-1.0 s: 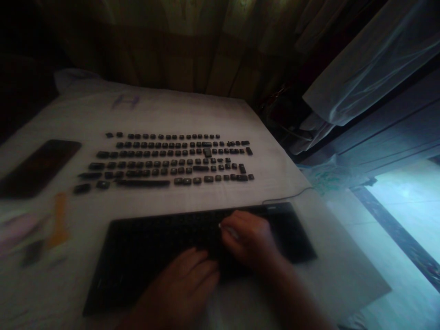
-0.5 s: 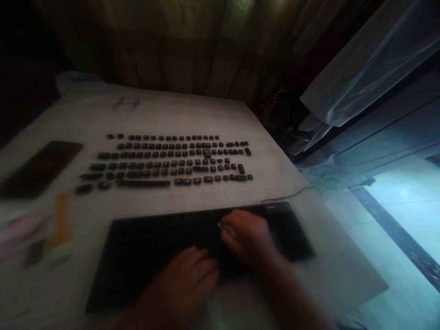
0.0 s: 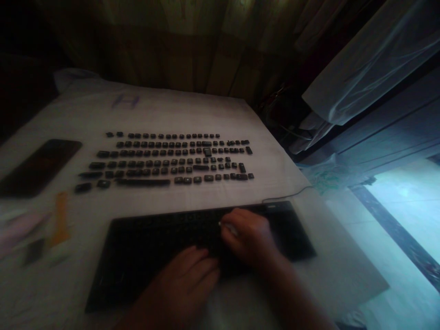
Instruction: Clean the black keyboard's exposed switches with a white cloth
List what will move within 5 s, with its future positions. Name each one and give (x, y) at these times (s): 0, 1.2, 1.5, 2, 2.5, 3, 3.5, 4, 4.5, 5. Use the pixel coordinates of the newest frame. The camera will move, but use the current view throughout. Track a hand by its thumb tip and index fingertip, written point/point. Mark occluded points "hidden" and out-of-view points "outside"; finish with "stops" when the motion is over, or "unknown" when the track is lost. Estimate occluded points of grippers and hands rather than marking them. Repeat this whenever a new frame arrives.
small rolled white cloth: (230, 228) (241, 219) (248, 216) (240, 224) (237, 226) (237, 226) (237, 226) (237, 226) (240, 224) (251, 219)
right hand: (226, 224)/(222, 227) (237, 216)/(232, 219) (243, 214)/(239, 217) (237, 221)/(231, 225) (234, 223)/(229, 226) (234, 223)/(229, 226) (234, 223)/(229, 225) (234, 223)/(229, 224) (237, 220)/(232, 223) (248, 216)/(243, 218)

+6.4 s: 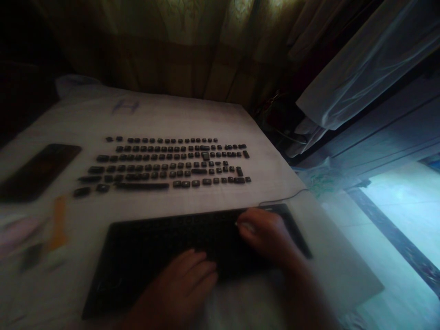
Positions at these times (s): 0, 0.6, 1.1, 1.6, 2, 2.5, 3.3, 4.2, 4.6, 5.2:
black keyboard without keycaps: (201, 249) (201, 249) (201, 249) (201, 249) (201, 249) (201, 253) (167, 270) (175, 256) stops
small rolled white cloth: (246, 226) (246, 226) (246, 225) (246, 226) (271, 207) (286, 205) (260, 215) (235, 228) (240, 226) (239, 226)
left hand: (199, 289)/(217, 279) (200, 287)/(218, 278) (200, 289)/(217, 279) (199, 285)/(217, 277) (196, 288)/(217, 278) (196, 286)/(216, 276) (188, 289)/(194, 281) (193, 284)/(210, 272) (195, 280)/(208, 267) (195, 283)/(208, 257)
right hand: (244, 224)/(238, 225) (244, 224)/(239, 225) (244, 224)/(239, 225) (243, 223)/(237, 225) (264, 204)/(260, 204) (281, 198)/(277, 200) (255, 211)/(251, 214) (232, 223)/(226, 227) (237, 221)/(232, 226) (236, 223)/(230, 226)

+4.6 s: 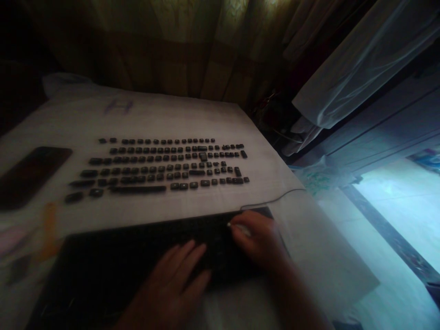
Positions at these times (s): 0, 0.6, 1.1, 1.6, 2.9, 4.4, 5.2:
left hand: (195, 285)/(208, 271) (195, 288)/(208, 261) (196, 290)/(207, 261) (198, 297)/(206, 262) (190, 303)/(183, 245) (204, 273)/(202, 230) (203, 266)/(200, 228)

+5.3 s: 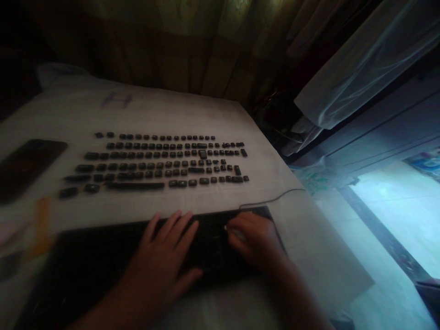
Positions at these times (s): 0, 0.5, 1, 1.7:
small rolled white cloth: (235, 232) (235, 231) (249, 227) (244, 230)
left hand: (200, 264)/(198, 225) (205, 281)/(207, 259) (203, 274)/(208, 268) (203, 271)/(210, 266)
right hand: (232, 227)/(227, 231) (231, 226)/(226, 229) (246, 222)/(240, 226) (241, 225)/(236, 228)

